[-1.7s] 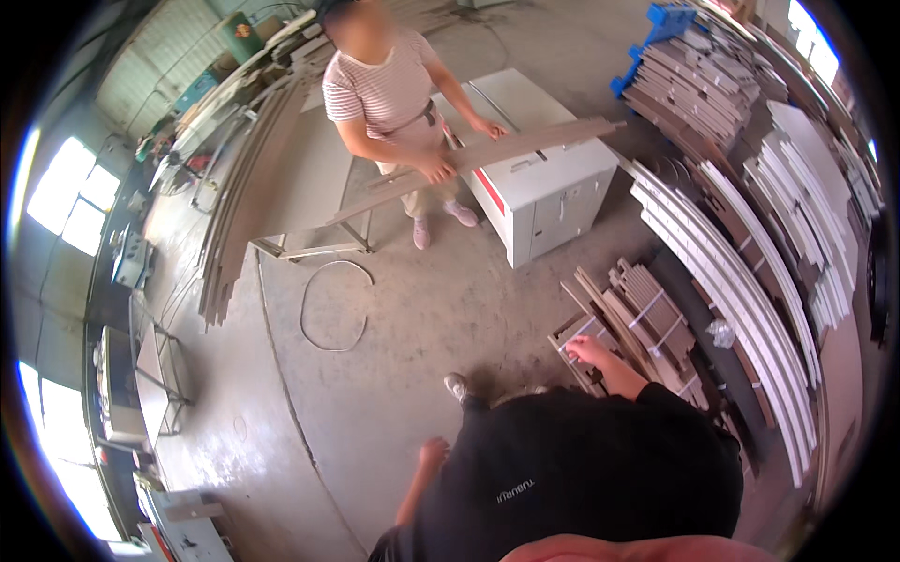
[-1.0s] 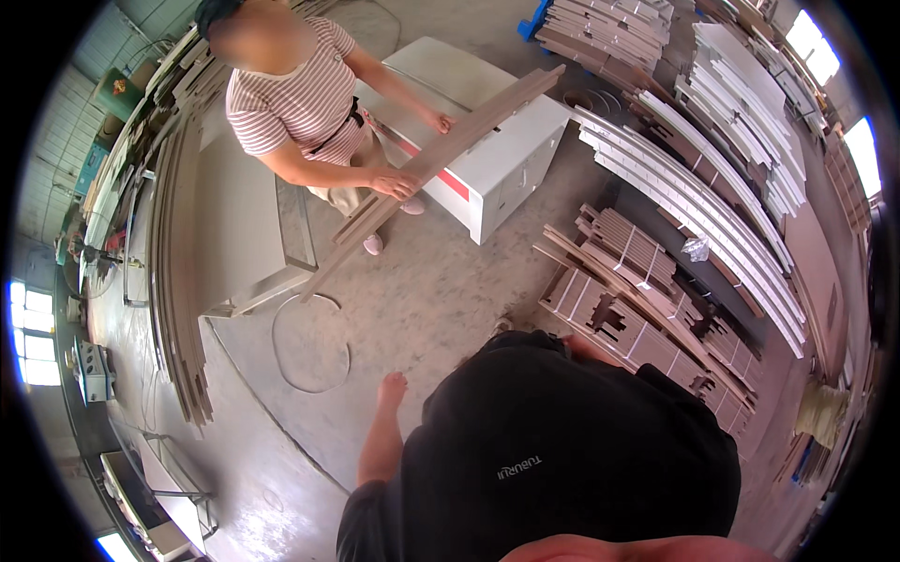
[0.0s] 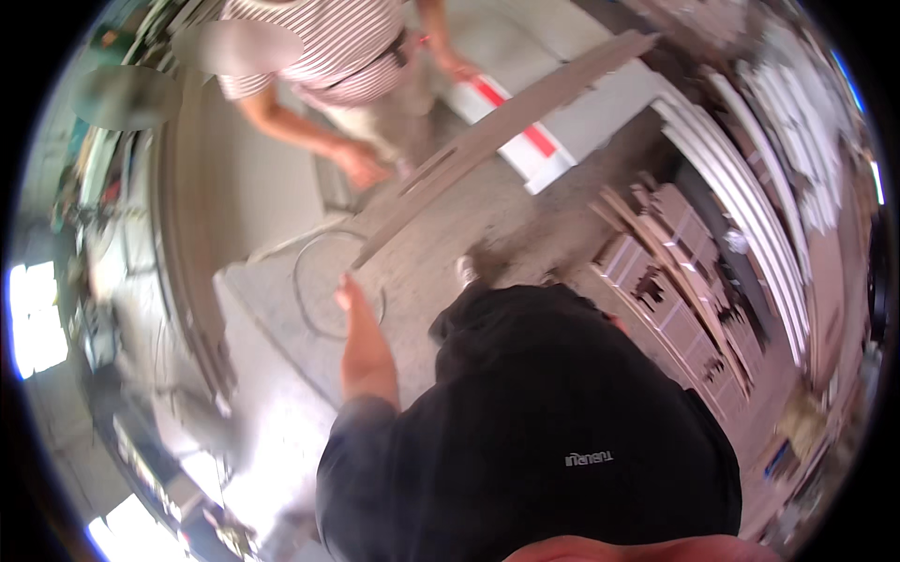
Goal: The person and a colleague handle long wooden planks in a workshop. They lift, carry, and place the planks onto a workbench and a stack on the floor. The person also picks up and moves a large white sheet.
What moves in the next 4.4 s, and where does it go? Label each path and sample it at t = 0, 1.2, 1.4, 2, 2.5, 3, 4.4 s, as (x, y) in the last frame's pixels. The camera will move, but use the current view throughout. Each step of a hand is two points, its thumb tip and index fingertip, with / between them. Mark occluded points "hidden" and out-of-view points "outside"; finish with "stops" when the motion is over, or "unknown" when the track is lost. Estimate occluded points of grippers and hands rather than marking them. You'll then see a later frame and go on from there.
bundle of long brown planks: (492, 131) (492, 131) (492, 131) (492, 131) (492, 131) (492, 131) (555, 73)
long brown plank: hidden (506, 113) (506, 113) (529, 91) (537, 62) (550, 56) (553, 73)
left hand: (343, 279)/(343, 286) (376, 233)/(376, 240) (381, 222)/(369, 220) (437, 165)/(432, 169) (476, 127)/(467, 121) (482, 118)/(472, 119) (474, 163)/(466, 127)
right hand: (597, 320)/(593, 319) (580, 319)/(578, 319) (580, 304)/(577, 304) (575, 360)/(575, 360) (568, 357)/(566, 358) (567, 362)/(564, 363) (558, 349)/(556, 350)

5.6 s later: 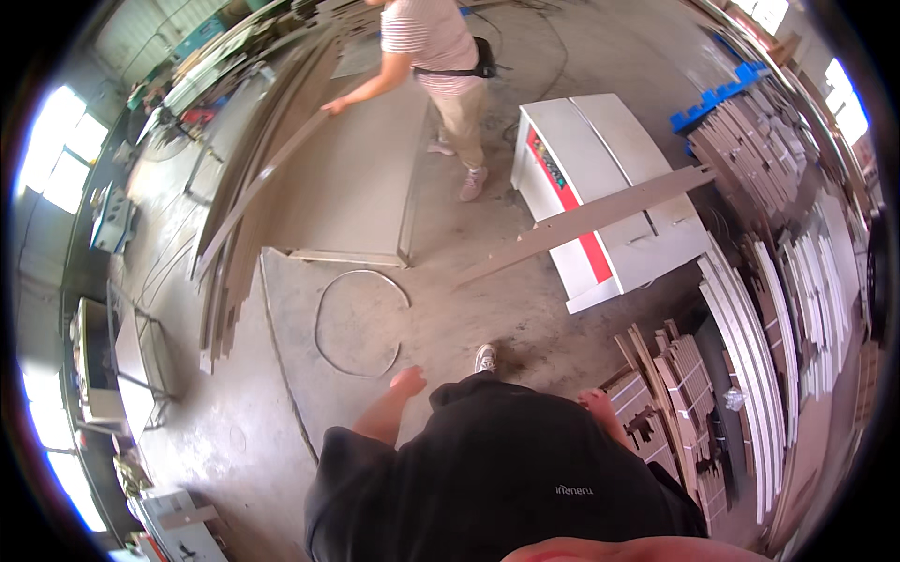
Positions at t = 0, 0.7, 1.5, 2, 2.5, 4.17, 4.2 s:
long brown planks with white label: hidden hidden (214, 218) (194, 205) (209, 178) (180, 303) (179, 307)
left hand: (426, 383)/(423, 373) (411, 437)/(408, 433) (302, 392)/(305, 388) (205, 295)/(200, 289) (208, 275)/(202, 267) (225, 439)/(219, 438) (227, 442)/(220, 441)
right hand: (582, 396)/(579, 397) (555, 452)/(555, 447) (423, 386)/(421, 389) (338, 314)/(343, 318) (330, 376)/(337, 381) (201, 332)/(205, 342) (200, 333)/(203, 342)

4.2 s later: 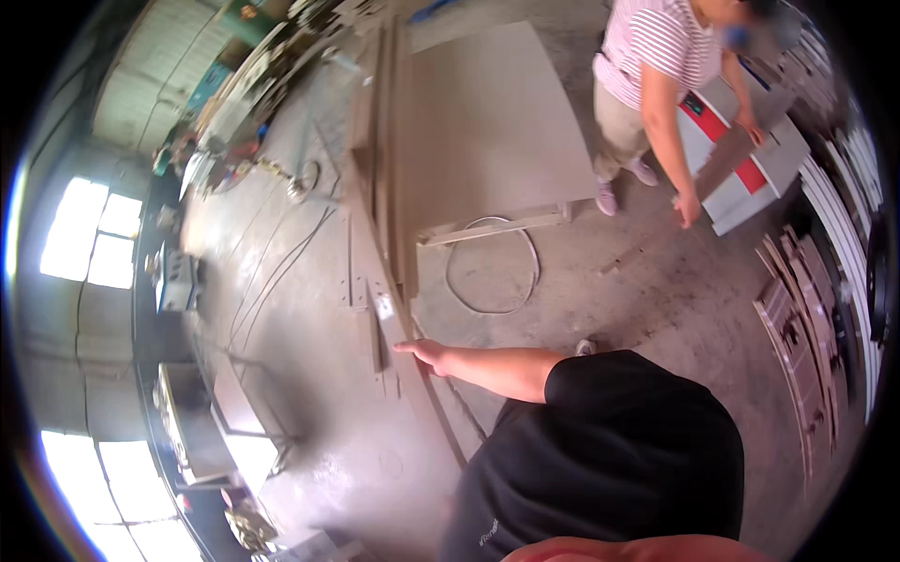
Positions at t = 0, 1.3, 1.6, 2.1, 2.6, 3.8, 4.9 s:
bundle of long brown planks: (720, 164) (720, 164) (720, 164) (720, 164) (720, 164) (735, 160) (740, 151)
long brown planks with white label: (385, 309) (721, 230) (744, 186) (726, 155) (748, 145) (742, 143) hidden
left hand: (458, 474)/(444, 477) (542, 411)/(528, 398) (616, 356)/(601, 341) (654, 252)/(645, 238) (692, 210)/(687, 198) (717, 191)/(712, 179) (692, 222)/(689, 180)
right hand: (398, 344)/(401, 356) (674, 246)/(664, 251) (736, 195)/(722, 196) (678, 206)/(673, 212) (694, 214)/(688, 219) (710, 197)/(700, 207) (698, 202)/(692, 212)

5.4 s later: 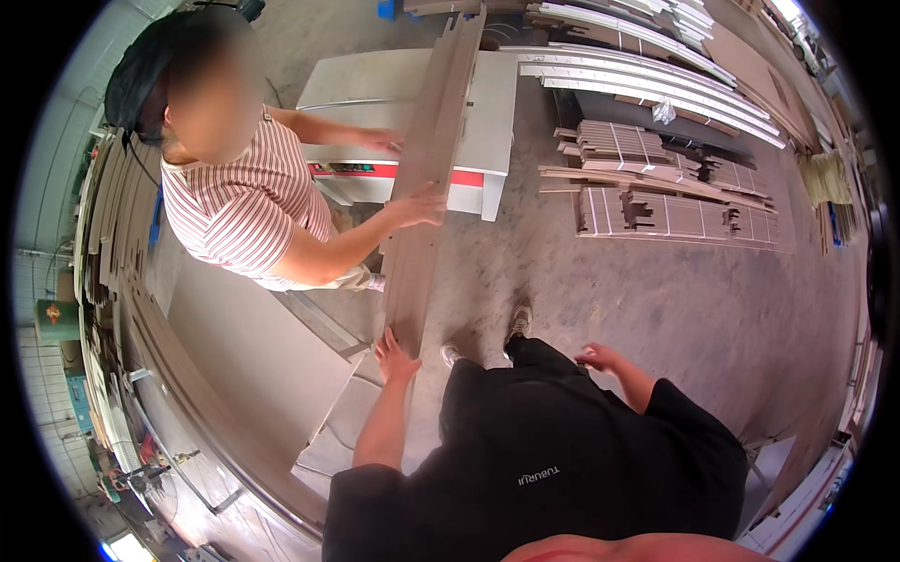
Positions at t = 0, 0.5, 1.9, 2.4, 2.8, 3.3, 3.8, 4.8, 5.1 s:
bundle of long brown planks: (425, 183) (425, 211) (423, 199) (426, 198) (431, 197) (432, 204) (429, 199) (412, 235) (415, 209)
left hand: (417, 360)/(386, 329) (431, 379)/(400, 351) (392, 272)/(388, 271) (390, 272)/(387, 271) (391, 272)/(383, 273) (390, 271)/(383, 273) (390, 272)/(386, 273) (431, 394)/(387, 367) (427, 386)/(392, 363)
right hand: (576, 358)/(582, 354) (477, 303)/(476, 304) (421, 307)/(421, 307) (419, 307)/(418, 306) (419, 307)/(417, 305) (420, 306)/(419, 306) (420, 306)/(418, 304) (423, 305)/(427, 310) (419, 310)/(429, 311)

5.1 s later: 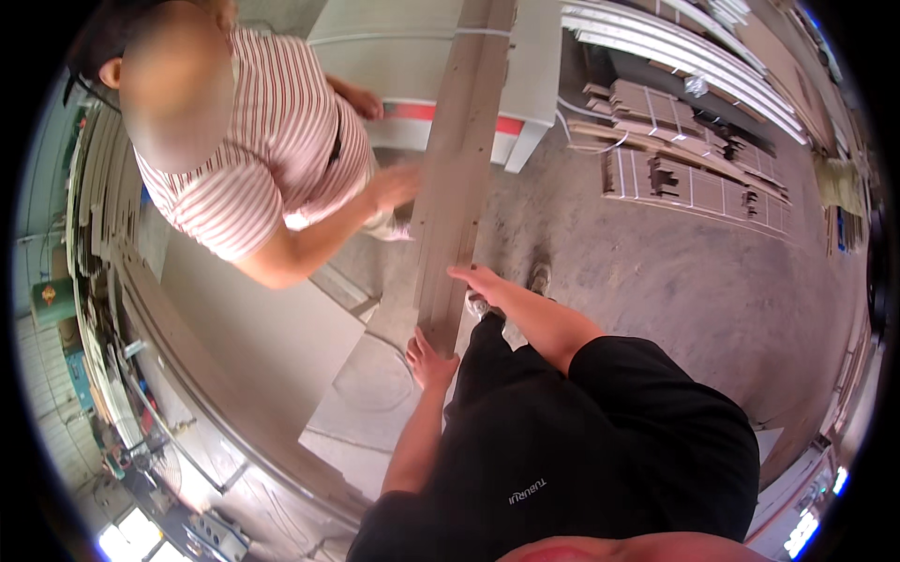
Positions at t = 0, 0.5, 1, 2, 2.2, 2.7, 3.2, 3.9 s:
bundle of long brown planks: (461, 155) (466, 123) (466, 104) (491, 37) (505, 27) (502, 31) (505, 20) (497, 22)
left hand: (454, 356)/(416, 330) (451, 354)/(413, 327) (443, 348)/(402, 315) (486, 195)/(447, 159) (490, 187)/(454, 148) (495, 187)/(457, 149) (490, 188)/(451, 151) (471, 185)/(444, 164)
right hand: (450, 271)/(457, 270) (448, 272)/(455, 265) (438, 232)/(459, 228) (639, 304)/(640, 304) (618, 295)/(617, 296) (630, 285)/(623, 286) (648, 261)/(643, 260) (672, 230)/(666, 233)

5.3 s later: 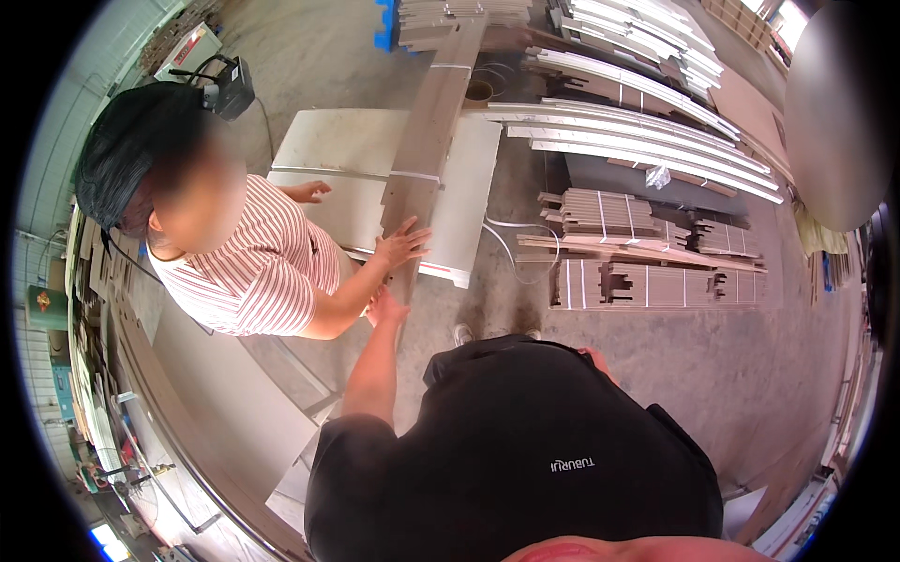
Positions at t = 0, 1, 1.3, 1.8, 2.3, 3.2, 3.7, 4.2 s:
bundle of long brown planks: (425, 148) (418, 139) (423, 141) (427, 132) (434, 129) (587, 286) (688, 323) (740, 315)
left hand: (406, 311)/(379, 283) (413, 295)/(380, 267) (415, 293)/(381, 267) (408, 295)/(378, 267) (432, 273)/(398, 239) (455, 438)/(442, 438) (573, 415)/(584, 399) (698, 378)/(705, 352)
right hand: (577, 355)/(574, 351) (570, 328)/(567, 329) (567, 305)/(565, 307) (546, 258)/(548, 262) (445, 144)/(439, 156) (582, 322)/(562, 326) (673, 348)/(655, 346) (732, 332)/(715, 331)

